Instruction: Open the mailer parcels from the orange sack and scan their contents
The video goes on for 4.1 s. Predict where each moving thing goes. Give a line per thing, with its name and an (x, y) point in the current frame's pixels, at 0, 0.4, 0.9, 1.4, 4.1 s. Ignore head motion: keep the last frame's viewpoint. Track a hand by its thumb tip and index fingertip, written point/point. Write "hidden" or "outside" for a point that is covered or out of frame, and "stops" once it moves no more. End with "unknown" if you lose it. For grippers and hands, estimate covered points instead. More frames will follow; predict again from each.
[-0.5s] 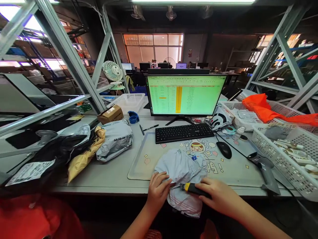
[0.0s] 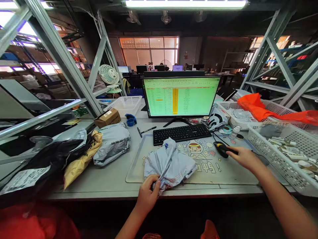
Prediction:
black and yellow utility knife: (226, 149) (215, 163) stops
left hand: (159, 180)/(160, 184) (171, 163)/(169, 170) (156, 164)/(154, 171) (155, 173)/(149, 162) (165, 162)/(168, 161)
right hand: (224, 148)/(225, 143) (197, 164)/(195, 158) (179, 184)/(179, 187) (178, 186)/(169, 184) (241, 196)/(234, 186)

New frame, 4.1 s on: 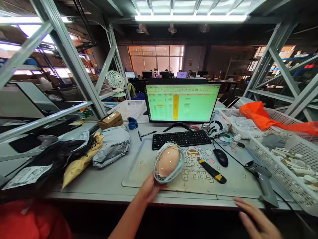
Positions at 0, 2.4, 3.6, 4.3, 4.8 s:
clear oval zip pouch with beige contents: (168, 163) (159, 206) (162, 210) (160, 187) (160, 184)
left hand: (161, 168)/(165, 167) (134, 200)/(143, 182) (150, 191)/(162, 189) (149, 178)/(155, 170) (154, 171)/(157, 169)
right hand: (237, 210)/(231, 199) (171, 213)/(168, 211) (177, 227)/(169, 206) (157, 180)/(166, 186) (159, 174)/(163, 181)

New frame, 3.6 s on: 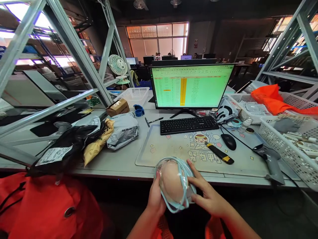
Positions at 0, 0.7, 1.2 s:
clear oval zip pouch with beige contents: (174, 184) (172, 165) (171, 162)
left hand: (162, 169)/(172, 168) (161, 157)/(166, 151) (165, 152)/(167, 150)
right hand: (189, 197)/(181, 180) (169, 158)/(177, 164) (170, 154)/(174, 160)

